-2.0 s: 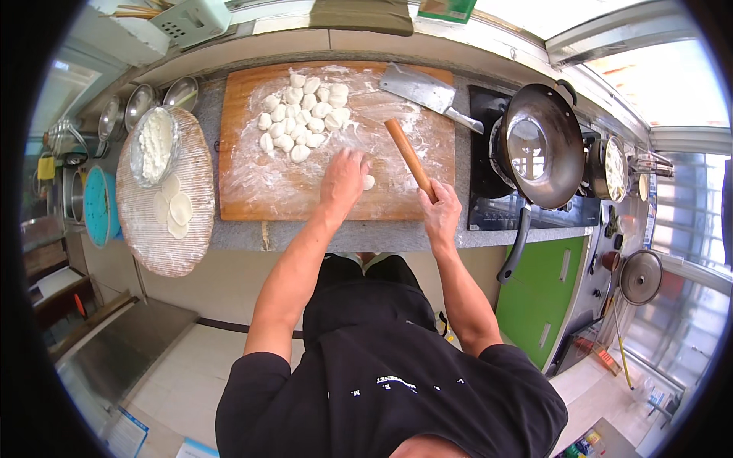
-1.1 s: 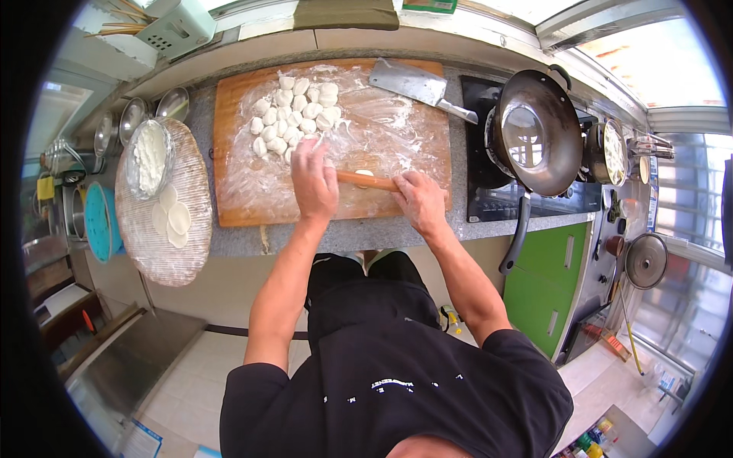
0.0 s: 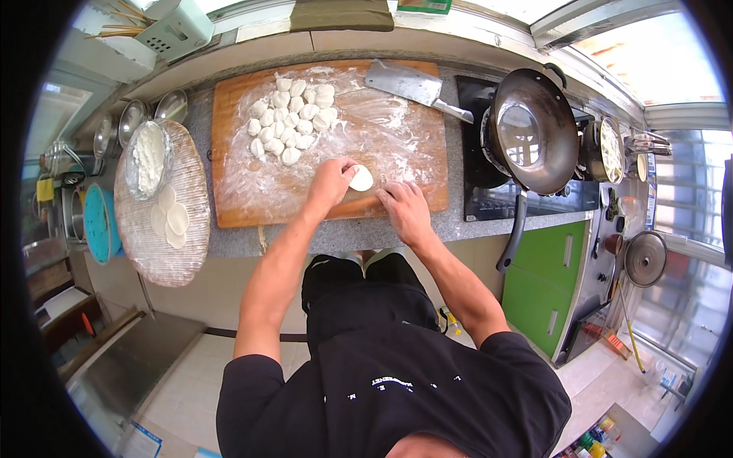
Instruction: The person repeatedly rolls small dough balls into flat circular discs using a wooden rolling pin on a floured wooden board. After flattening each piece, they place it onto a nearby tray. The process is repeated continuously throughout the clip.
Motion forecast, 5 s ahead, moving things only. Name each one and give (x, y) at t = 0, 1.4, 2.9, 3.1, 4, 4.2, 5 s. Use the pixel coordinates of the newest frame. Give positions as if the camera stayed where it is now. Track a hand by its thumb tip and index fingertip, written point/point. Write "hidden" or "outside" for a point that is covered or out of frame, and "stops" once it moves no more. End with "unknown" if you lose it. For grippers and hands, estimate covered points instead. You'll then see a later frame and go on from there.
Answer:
wooden rolling pin: (372, 195) (378, 192) (366, 181) (368, 194) (350, 167) (361, 155) (399, 151)
white dough piece: (360, 177) (350, 181) (340, 183) (337, 184) (178, 217) stops
left hand: (358, 169)/(356, 169) (346, 172)/(346, 167) (334, 179)/(333, 170) (333, 175)/(332, 169) (208, 188)/(203, 180) (287, 162)/(282, 152) (393, 177)/(378, 143)
right hand: (388, 206)/(380, 191) (385, 195)/(378, 174) (365, 189)/(362, 155) (378, 196)/(370, 185) (368, 177)/(363, 161) (380, 171)/(378, 155) (410, 174)/(415, 159)

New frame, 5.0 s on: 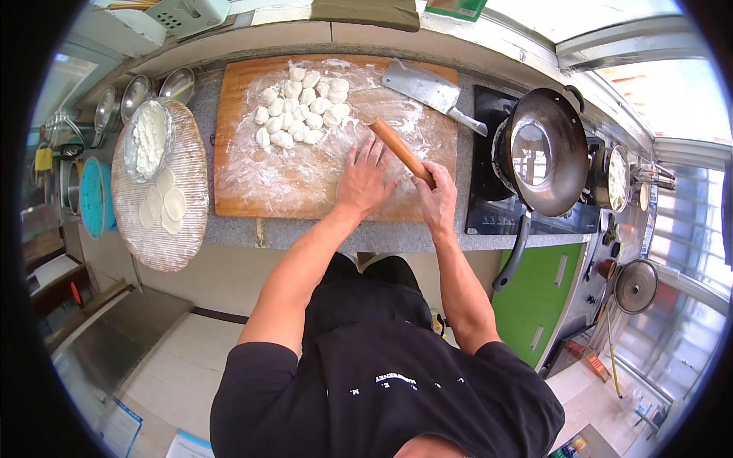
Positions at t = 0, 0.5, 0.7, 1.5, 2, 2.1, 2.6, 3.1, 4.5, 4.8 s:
wooden rolling pin: (407, 157) (386, 179) (378, 196) (378, 204) (372, 190) (367, 171) (370, 187) (373, 197) (368, 200) (361, 204)
white dough piece: (296, 151) (296, 151) (296, 151) (361, 187) (356, 183) (354, 178) (356, 190) (350, 182) (347, 180) (345, 179)
left hand: (398, 181)/(385, 146) (314, 167)/(305, 145) (340, 184)/(327, 155) (352, 179)/(345, 174) (338, 179)/(316, 155) (329, 150)/(305, 127) (355, 196)/(345, 167) (338, 171)/(336, 172) (345, 175)/(339, 157) (336, 171)/(333, 160)
right hand: (415, 181)/(422, 166) (399, 191)/(398, 176) (385, 200)/(384, 181) (389, 212)/(383, 197) (371, 194)/(367, 165) (357, 163)/(364, 127) (358, 205)/(374, 156) (385, 201)/(380, 189) (379, 207)/(371, 192) (375, 209)/(368, 197)

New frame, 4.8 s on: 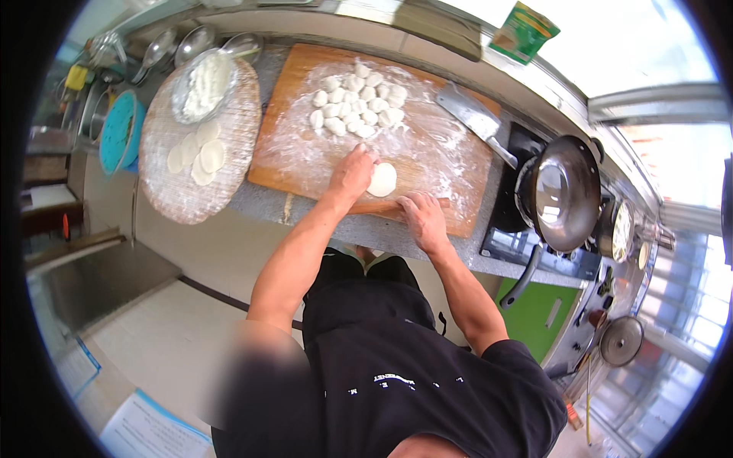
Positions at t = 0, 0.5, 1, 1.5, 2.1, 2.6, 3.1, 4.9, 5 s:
wooden rolling pin: (392, 205) (389, 211) (383, 173) (434, 166) (447, 173) (452, 177) (411, 201) (395, 164) (393, 162)
white dough piece: (381, 179) (387, 173) (193, 170) stops
white dough piece: (336, 126) (336, 126) (336, 126) (337, 127) (403, 192) (402, 190) (400, 189) (387, 176) (386, 177)
left hand: (375, 169)/(374, 158) (378, 167)/(376, 163) (183, 169)/(176, 165) (337, 139)/(335, 118) (411, 192)/(408, 175) (439, 189)/(432, 155) (371, 174)/(369, 155) (356, 140)/(334, 117) (353, 135)/(329, 113)
right hand: (404, 213)/(400, 199) (408, 212)/(402, 199) (405, 189)/(405, 175) (435, 193)/(439, 187) (447, 202)/(456, 192) (455, 207)/(464, 196) (423, 214)/(424, 200) (396, 151)/(404, 118) (393, 149)/(403, 115)

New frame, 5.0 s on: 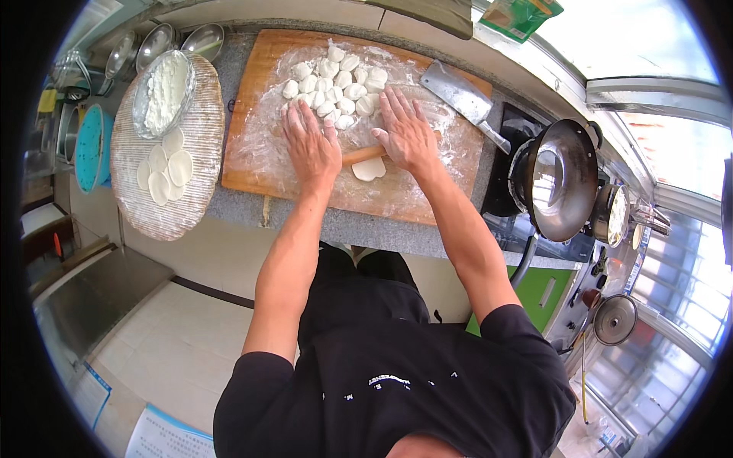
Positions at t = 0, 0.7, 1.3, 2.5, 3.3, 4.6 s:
wooden rolling pin: (376, 151) (389, 170) (389, 202) (359, 158) (376, 186) (405, 205)
white dough piece: (369, 168) (380, 176) (363, 165) (341, 171) (336, 160) (182, 164)
left hand: (331, 125)/(304, 103) (369, 184)/(373, 167) (353, 154)/(346, 154) (314, 135)/(291, 113) (328, 161)/(323, 155) (408, 170)/(409, 135)
right hand: (376, 137)/(386, 100) (379, 195)/(396, 146) (403, 207)/(401, 194) (353, 146)/(368, 107) (385, 192)/(382, 177) (410, 212)/(411, 196)

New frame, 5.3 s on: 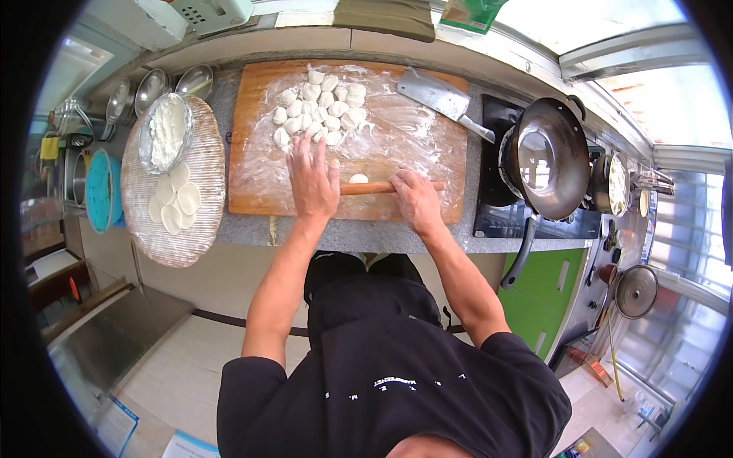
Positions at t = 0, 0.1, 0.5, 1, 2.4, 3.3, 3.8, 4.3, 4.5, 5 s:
wooden rolling pin: (385, 188) (380, 187) (378, 188) (388, 195) (372, 177) (384, 195) (386, 193) (388, 203) (389, 203) (400, 212)
white dough piece: (359, 180) (357, 181) (361, 190) (361, 179) (353, 184) (203, 174) (189, 200) stops
left hand: (338, 163)/(320, 135) (338, 162)/(318, 136) (348, 185)/(333, 151) (359, 184)/(358, 177) (342, 182)/(344, 174) (191, 184)/(190, 179) (292, 151)/(288, 136) (362, 176)/(362, 153) (370, 181)/(372, 150) (362, 172)/(364, 142)
right hand: (392, 196)/(391, 178) (379, 190)/(382, 164) (372, 199)/(377, 163) (398, 199)/(393, 187) (346, 199)/(362, 145) (391, 202)/(391, 185) (393, 202)/(392, 185) (396, 210)/(395, 194) (397, 213)/(395, 196) (409, 222)/(409, 206)

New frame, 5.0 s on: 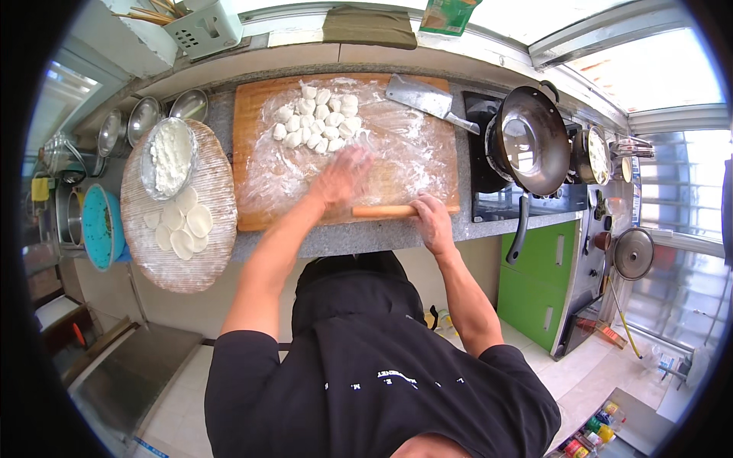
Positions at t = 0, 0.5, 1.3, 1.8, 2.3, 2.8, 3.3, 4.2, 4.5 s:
wooden rolling pin: (404, 211) (409, 189) (377, 179) (380, 194) (381, 209) (359, 181) (364, 194) (356, 176) (360, 192)
white dough piece: hidden hidden (365, 189) (367, 196) (345, 190) (343, 184) (343, 185) (340, 192) (340, 186)
left hand: (365, 177)/(364, 149) (375, 200)/(373, 178) (339, 167)/(323, 142) (362, 218)/(365, 189) (330, 189)/(327, 190) (314, 172)/(293, 153) (334, 198)/(320, 174) (309, 152)/(287, 133) (324, 185)/(312, 163)
right hand: (414, 219)/(413, 204) (420, 204)/(424, 189) (366, 174)/(377, 140) (366, 219)/(380, 172) (390, 210)/(385, 199) (350, 176)/(353, 143) (358, 208)/(362, 170) (343, 165)/(355, 132) (351, 201)/(358, 162)

